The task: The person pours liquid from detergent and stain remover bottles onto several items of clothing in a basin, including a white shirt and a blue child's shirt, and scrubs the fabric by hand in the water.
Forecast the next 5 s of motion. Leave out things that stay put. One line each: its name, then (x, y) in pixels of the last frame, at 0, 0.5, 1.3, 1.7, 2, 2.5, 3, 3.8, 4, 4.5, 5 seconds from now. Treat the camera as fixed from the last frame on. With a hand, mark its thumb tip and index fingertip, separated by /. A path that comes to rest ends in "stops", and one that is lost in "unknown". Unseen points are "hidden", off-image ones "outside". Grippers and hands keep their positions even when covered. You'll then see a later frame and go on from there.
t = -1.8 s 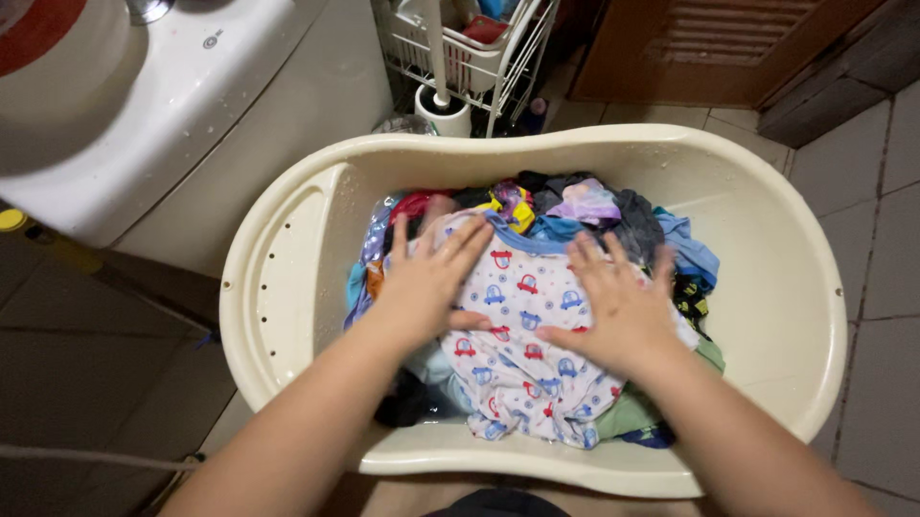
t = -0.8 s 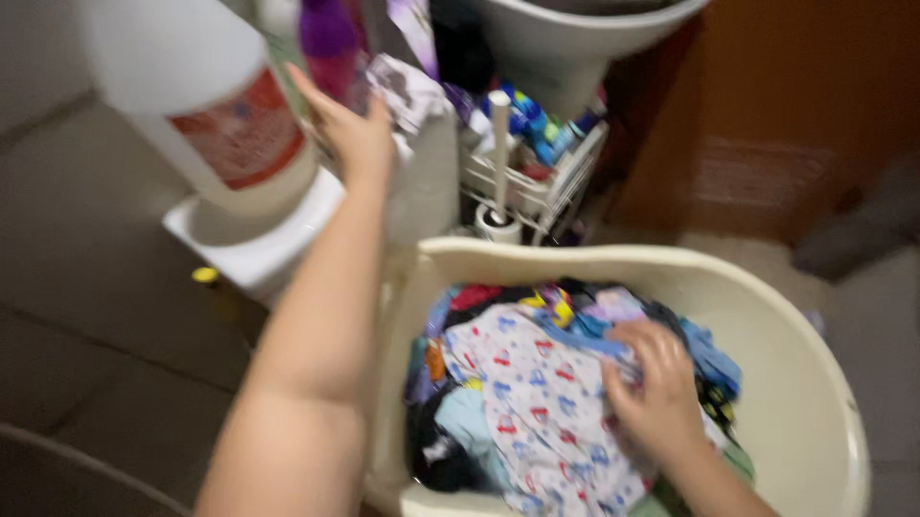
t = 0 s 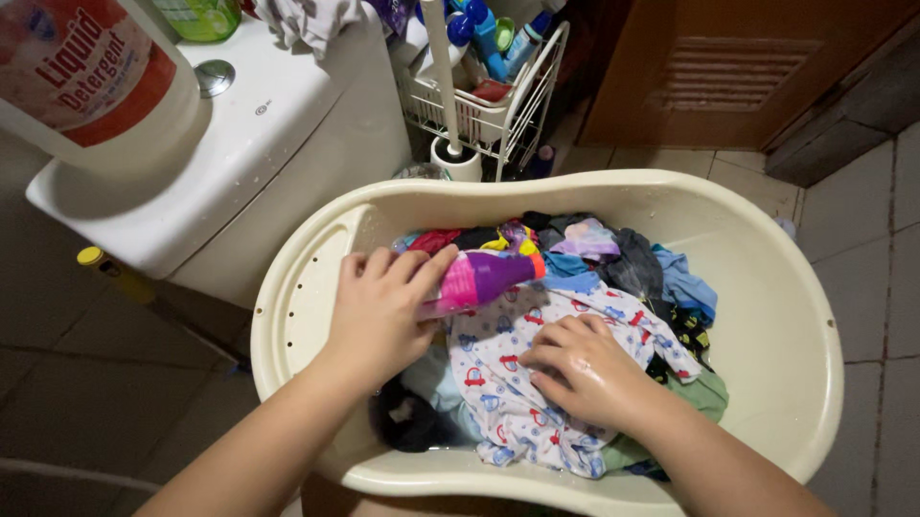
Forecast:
white car-print shirt: (529, 366) (529, 366) (539, 362) (530, 353) (532, 350) (531, 346) (538, 352) (547, 358) (555, 367) (556, 363) (554, 381)
purple bottle with orange cap: (477, 279) (487, 284) (397, 224) hidden hidden hidden (255, 84) stops
left hand: (432, 323)/(451, 248) (438, 318)/(469, 253) (427, 286)/(393, 219) unknown
right hand: (535, 383)/(528, 366) (536, 385)/(525, 362) (624, 287)/(628, 285) (622, 285)/(627, 282) (620, 286)/(624, 282) (611, 290)/(618, 286) (605, 302)/(619, 284) (622, 268)/(609, 275) (618, 266)/(609, 271) (609, 277)/(608, 253) (585, 292)/(578, 268)

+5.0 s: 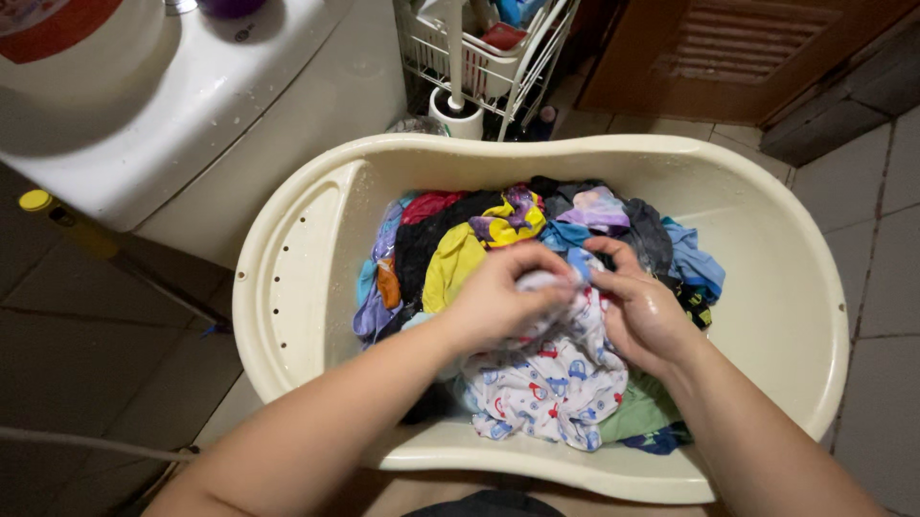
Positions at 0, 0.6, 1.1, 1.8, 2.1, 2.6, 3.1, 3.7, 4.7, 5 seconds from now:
white car-print shirt: (553, 366) (560, 367) (555, 341) (553, 353) (551, 354) (556, 377) (557, 374) (547, 346) (543, 337) (554, 327)
left hand: (562, 298)/(562, 282) (560, 303)/(569, 290) (510, 247)/(508, 235) (529, 270)/(532, 267) (532, 266)/(530, 263) (563, 301)/(567, 284) (554, 298)/(559, 280) (514, 249)/(519, 239) (487, 230)/(489, 219) (488, 236)/(499, 218)
right hand: (593, 275)/(587, 248) (604, 276)/(600, 263) (640, 259)/(635, 256) (608, 263)/(620, 242) (603, 268)/(602, 242) (584, 283)/(574, 291) (579, 278)/(567, 290) (605, 256)/(603, 259) (607, 264)/(620, 241) (654, 279)/(658, 228)

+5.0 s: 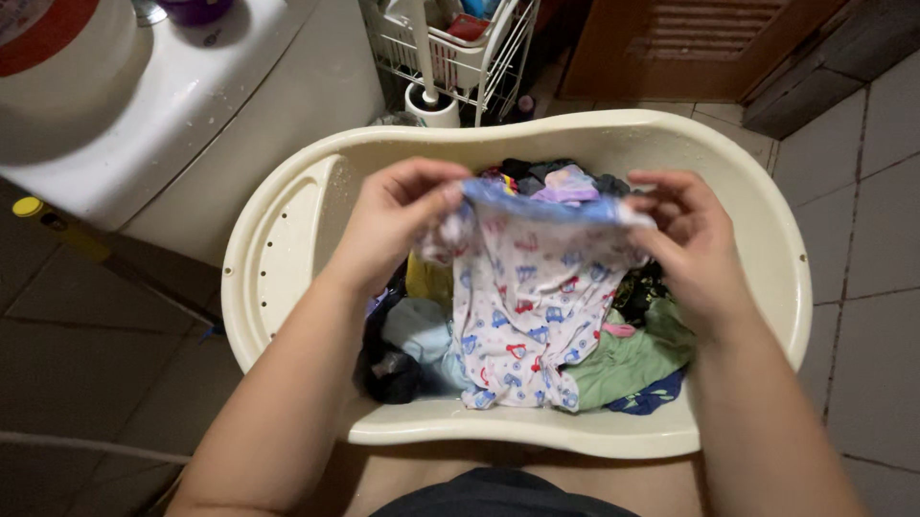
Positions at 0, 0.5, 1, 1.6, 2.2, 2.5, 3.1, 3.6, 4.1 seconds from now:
white car-print shirt: (532, 294) (523, 353) (545, 235) (542, 215) (510, 215) (501, 215) outside outside outside
left hand: (461, 210)/(471, 193) (491, 334)/(499, 293) (521, 251)/(521, 214) (543, 275)/(533, 229) (511, 235)/(492, 201) (488, 234)/(483, 195) outside outside outside
right hand: (624, 240)/(625, 191) (569, 317)/(575, 290) (588, 221)/(545, 218) (574, 197)/(552, 188) (516, 245)/(517, 198) (546, 215)/(549, 183) (534, 228)/(529, 204) (525, 232)/(520, 207) (631, 200)/(633, 178)

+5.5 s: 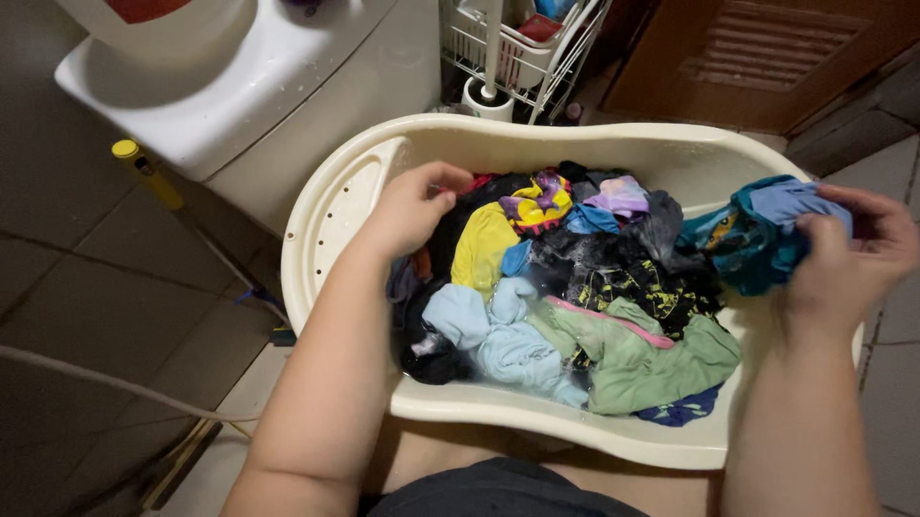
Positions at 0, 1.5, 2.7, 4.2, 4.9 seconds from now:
blue child's sleeveless shirt: (793, 205) (582, 247) (686, 225) (624, 253) (675, 277)
teal garment: (740, 247) (685, 246) stops
left hand: (446, 199)/(456, 174) (532, 289)/(523, 274) (577, 213)/(572, 189) (568, 182)/(582, 95) (513, 237)/outside
right hand: (807, 224)/(830, 202) (676, 250)/(687, 208) (785, 136)/(741, 139) (784, 176)/(808, 137) (867, 203)/(737, 210)

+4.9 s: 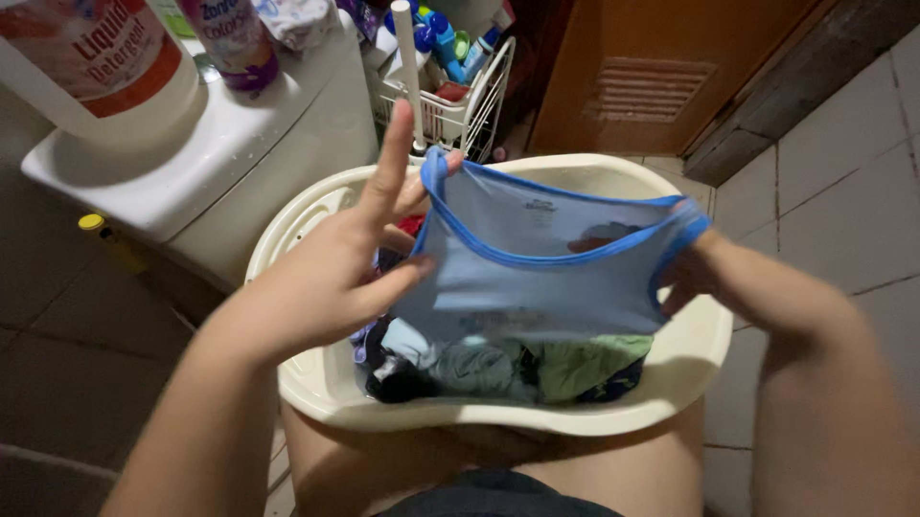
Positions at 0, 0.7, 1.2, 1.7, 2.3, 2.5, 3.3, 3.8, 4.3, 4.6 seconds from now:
purple bottle with orange cap: (233, 40) (233, 40) (233, 40) outside (326, 61) (485, 231) (504, 271) (463, 306) (438, 297) (459, 266)
blue child's sleeveless shirt: (539, 273) (503, 321) stops
left hand: (424, 261)/(397, 95) (486, 285)/(485, 236) (443, 353)/(464, 251) (273, 91)/(173, 36) (336, 127)/(259, 71) (429, 288)/(447, 224) (444, 309)/(477, 263) (398, 336)/(433, 291) (377, 327)/(411, 286) (410, 295)/(431, 255)
right hand: (687, 209)/(618, 228) (503, 322)/(516, 251) (555, 373)/(555, 257) (567, 264)/(572, 239) (566, 348)/(546, 259) (563, 361)/(547, 263) stops

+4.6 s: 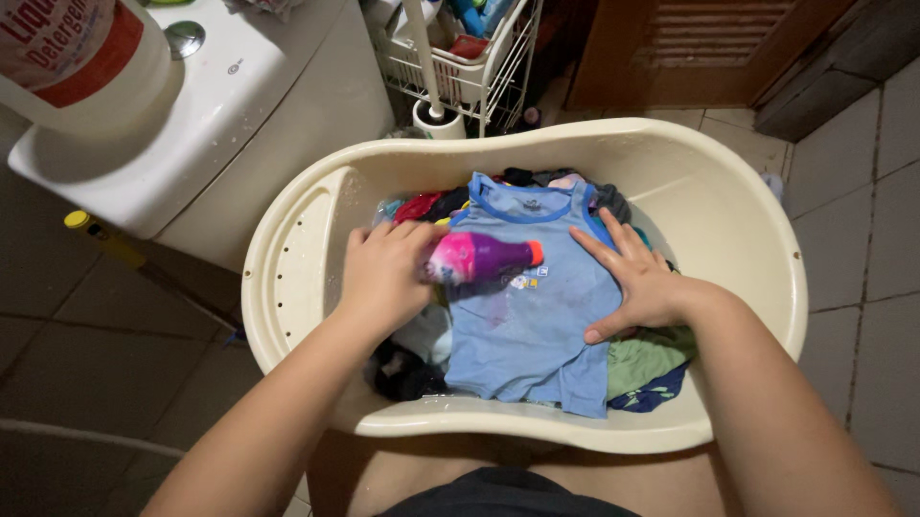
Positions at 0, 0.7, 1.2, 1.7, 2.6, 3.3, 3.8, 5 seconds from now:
purple bottle with orange cap: (471, 258) (437, 252) (511, 224) (507, 230) (442, 245) (483, 278) (440, 284) (322, 164)
left hand: (422, 276)/(444, 231) (387, 276)/(412, 228) (460, 245)/(483, 202) (455, 251)/(480, 205) (393, 274)/(413, 225) (428, 303)/(452, 257) (378, 308)/(407, 260) (362, 225)/(306, 163)
right hand: (593, 346)/(570, 231) (592, 348)/(581, 223) (590, 342)/(589, 214) (588, 346)/(590, 219) stops

